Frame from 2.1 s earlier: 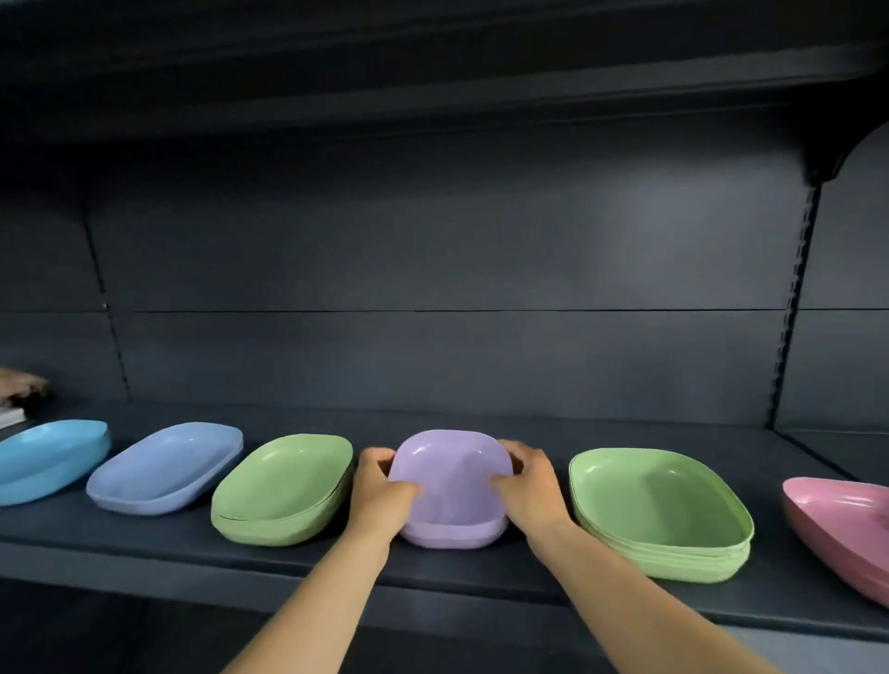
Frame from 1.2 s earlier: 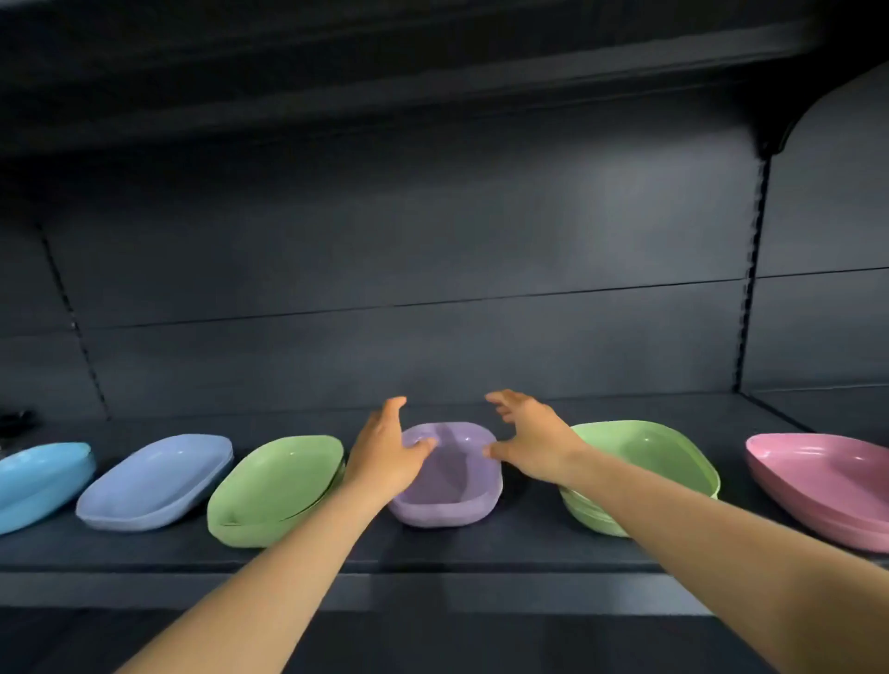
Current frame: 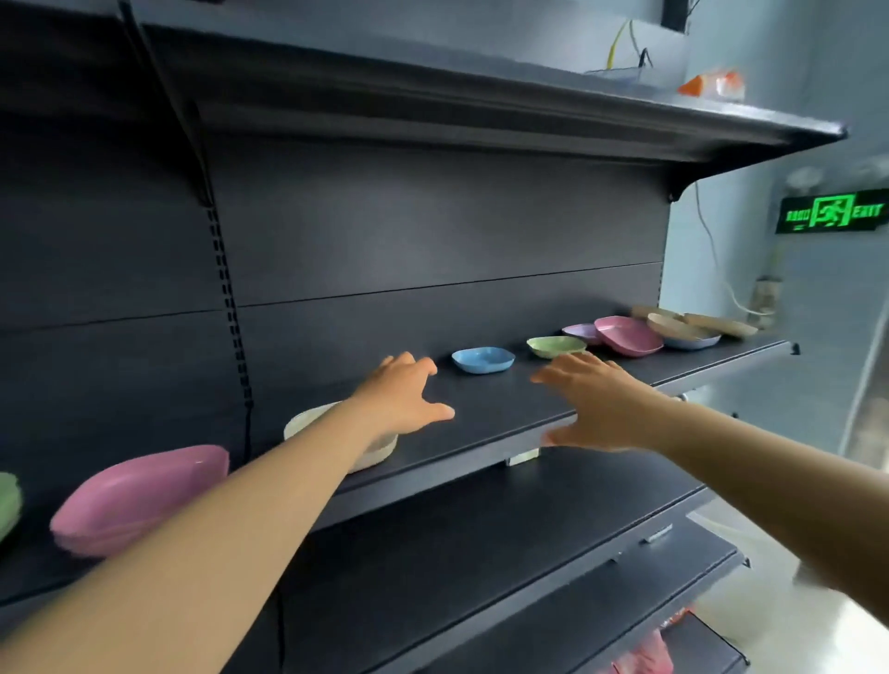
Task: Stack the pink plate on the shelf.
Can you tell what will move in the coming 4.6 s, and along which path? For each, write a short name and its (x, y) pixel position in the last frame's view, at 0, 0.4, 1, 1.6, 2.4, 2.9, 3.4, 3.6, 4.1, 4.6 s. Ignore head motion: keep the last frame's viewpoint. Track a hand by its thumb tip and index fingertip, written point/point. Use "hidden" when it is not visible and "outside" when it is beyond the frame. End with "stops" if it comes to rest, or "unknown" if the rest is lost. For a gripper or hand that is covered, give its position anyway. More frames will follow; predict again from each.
small bright blue plate: (482, 360) (482, 360) (488, 358) (483, 362) (481, 339) (364, 382) (8, 517) outside outside hidden
pink square plate: (628, 335) (628, 335) (628, 335) (628, 339) (580, 320) (457, 364) (238, 407) (101, 425) outside outside
left hand: (456, 405)/(437, 365) (506, 364)/(489, 341) (498, 352)/(467, 339) (493, 371)/(444, 346) (474, 353)/(458, 348) (339, 397)/(319, 395) outside outside outside unknown
right hand: (534, 434)/(522, 367) (597, 388)/(587, 345) (619, 336)/(604, 308) (615, 341)/(593, 325) (560, 306)/(570, 302) (452, 344)/(446, 343) (245, 371)/(240, 365) (117, 383)/(113, 375) outside outside

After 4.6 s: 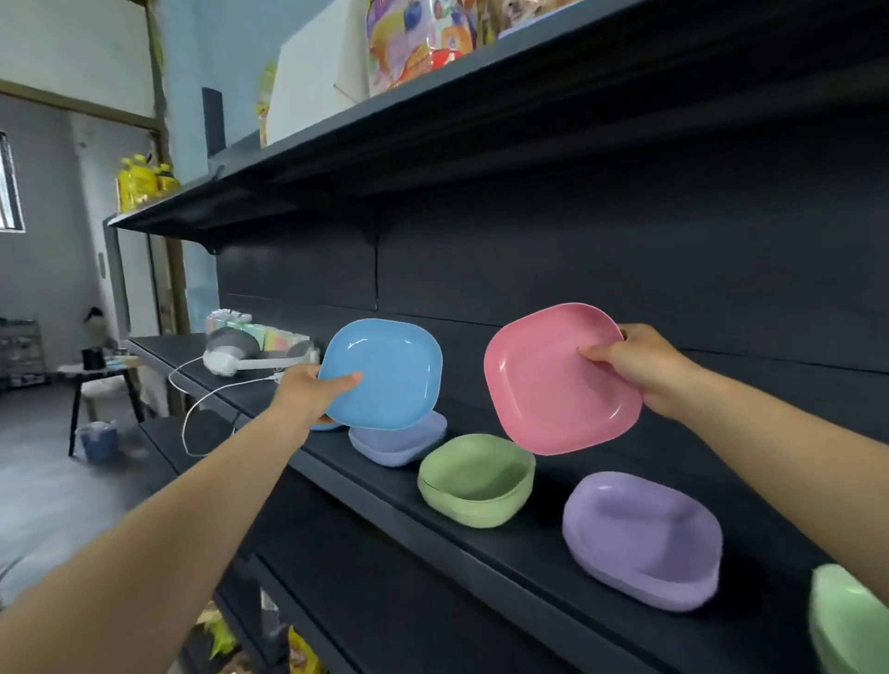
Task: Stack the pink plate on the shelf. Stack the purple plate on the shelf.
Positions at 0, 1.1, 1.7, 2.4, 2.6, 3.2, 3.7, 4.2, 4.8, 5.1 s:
small bright blue plate: (381, 374) (322, 396) (305, 377) hidden hidden hidden hidden hidden hidden hidden
pink square plate: (563, 378) (420, 377) (450, 377) (807, 489) outside outside outside outside hidden hidden
left hand: (363, 375)/(351, 379) (324, 405)/(318, 396) (418, 380)/(432, 370) (803, 473)/(772, 447) outside outside outside outside unknown
right hand: (583, 349)/(578, 344) (445, 365)/(450, 364) (480, 364)/(483, 363) (868, 469)/(871, 473) outside outside outside outside unknown

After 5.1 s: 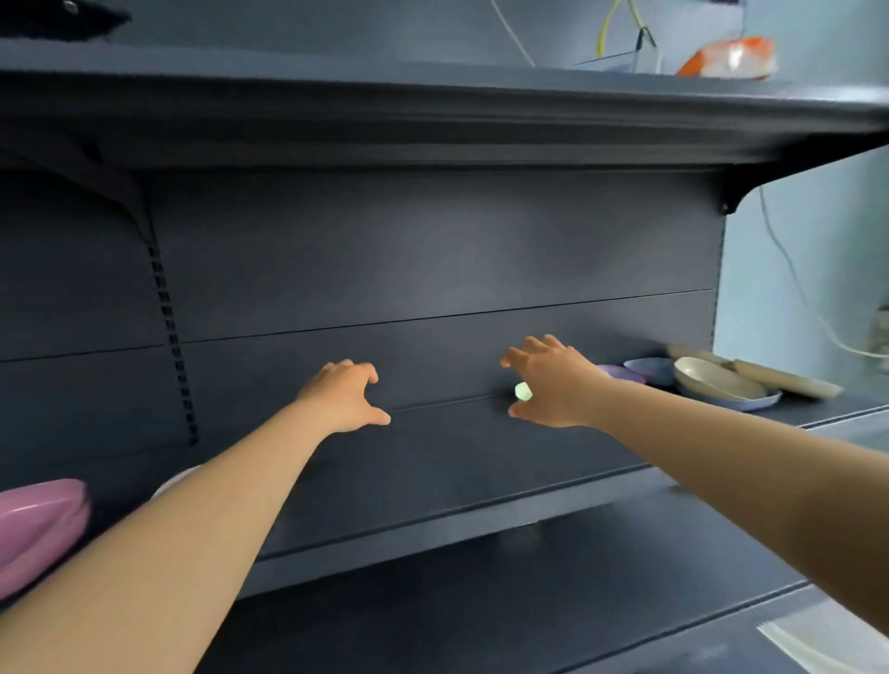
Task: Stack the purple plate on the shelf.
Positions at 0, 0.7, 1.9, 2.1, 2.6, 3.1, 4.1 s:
small green plate: (524, 392) (550, 395) (535, 399) (536, 398) (524, 393) (523, 386) (356, 398)
purple square plate: (621, 372) (621, 372) (596, 393) (595, 394) (586, 398) (587, 389) (440, 376)
left hand: (390, 412)/(375, 373) (541, 391)/(511, 387) (537, 406)/(511, 408) (542, 404)/(512, 408) (527, 402)/(503, 402) (520, 396)/(507, 393) (350, 412)/(327, 410)
right hand: (504, 401)/(501, 357) (639, 360)/(629, 340) (610, 374)/(616, 366) (610, 376)/(616, 371) (605, 380)/(611, 374) (598, 357)/(599, 363) (443, 350)/(438, 352)

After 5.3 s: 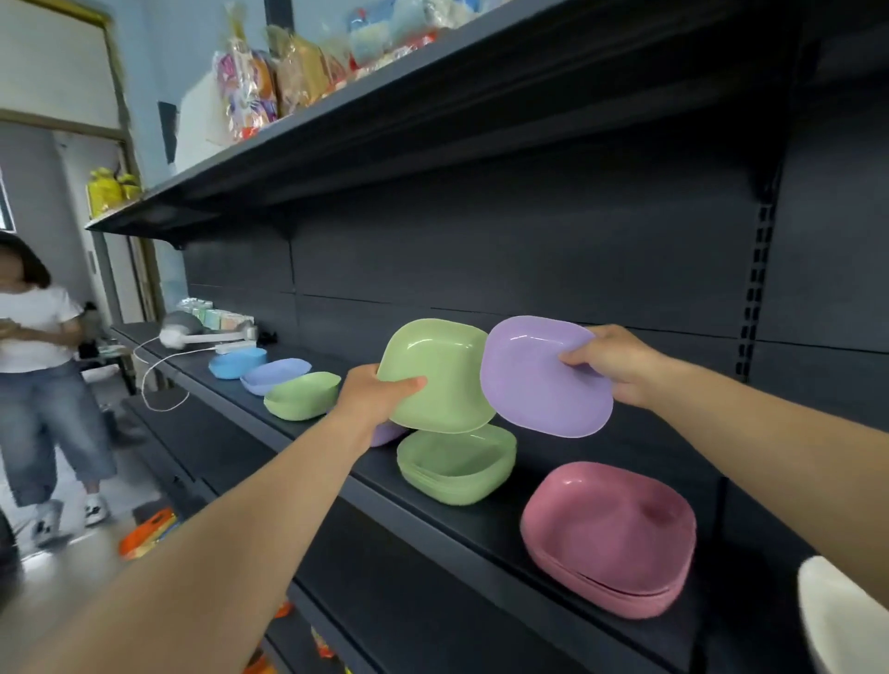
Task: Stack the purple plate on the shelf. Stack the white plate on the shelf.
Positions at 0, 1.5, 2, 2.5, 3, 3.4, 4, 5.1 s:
small green plate: (436, 375) (300, 386) (303, 391) stops
purple square plate: (546, 375) (369, 391) (368, 409) (374, 417) stops
left hand: (426, 383)/(415, 378) (302, 391)/(297, 378) (319, 392)/(318, 373) (331, 377)/(337, 353) (446, 391)/(464, 360) (723, 499)/(733, 431) unknown
right hand: (565, 361)/(549, 348) (403, 384)/(406, 380) (390, 409)/(404, 401) (394, 396)/(422, 380) (494, 431)/(539, 381) outside unknown

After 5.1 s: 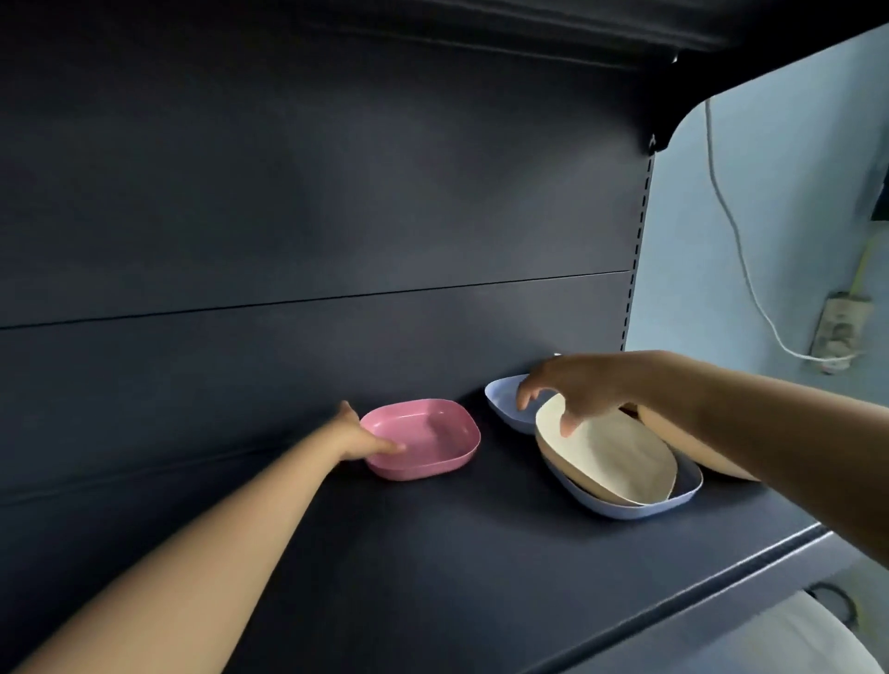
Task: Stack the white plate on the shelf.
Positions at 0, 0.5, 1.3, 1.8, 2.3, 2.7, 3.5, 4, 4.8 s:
pink square plate: (420, 438) (411, 440) (377, 435) (9, 527) hidden hidden hidden outside outside
cream white square plate: (606, 452) (607, 450) (540, 425) (209, 474) outside hidden outside outside outside
left hand: (405, 446)/(340, 402) (396, 455)/(340, 439) (355, 442)/(318, 440) outside unknown
right hand: (561, 432)/(518, 407) (548, 432)/(546, 425) (483, 387)/(489, 386) (251, 425)/(246, 425) outside unknown

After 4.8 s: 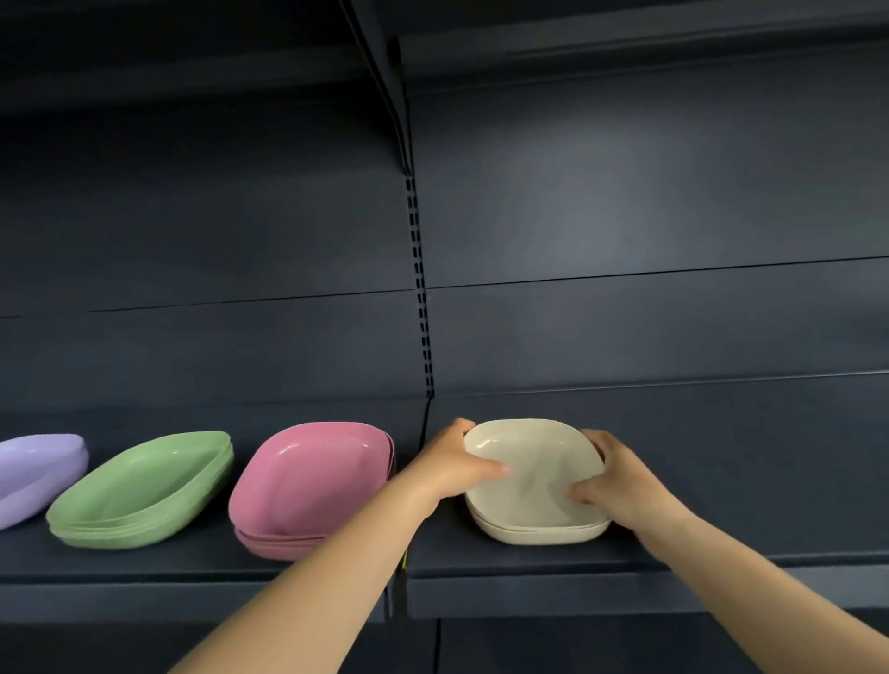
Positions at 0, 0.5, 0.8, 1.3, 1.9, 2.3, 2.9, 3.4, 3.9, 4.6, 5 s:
cream white square plate: outside outside outside outside outside outside outside outside outside (657, 451) (431, 370)
cream white square plate: outside outside outside outside outside outside outside outside outside (827, 422) (582, 427)
left hand: (509, 469)/(483, 432) (493, 495)/(485, 452) (552, 468)/(505, 402) outside/(865, 383) outside outside outside outside outside (624, 469)/(580, 470) (396, 391)/(371, 394)
right hand: (569, 493)/(568, 443) (570, 494)/(559, 457) (641, 486)/(647, 425) outside outside outside outside outside outside (883, 402)/(847, 394) (623, 419)/(619, 410)

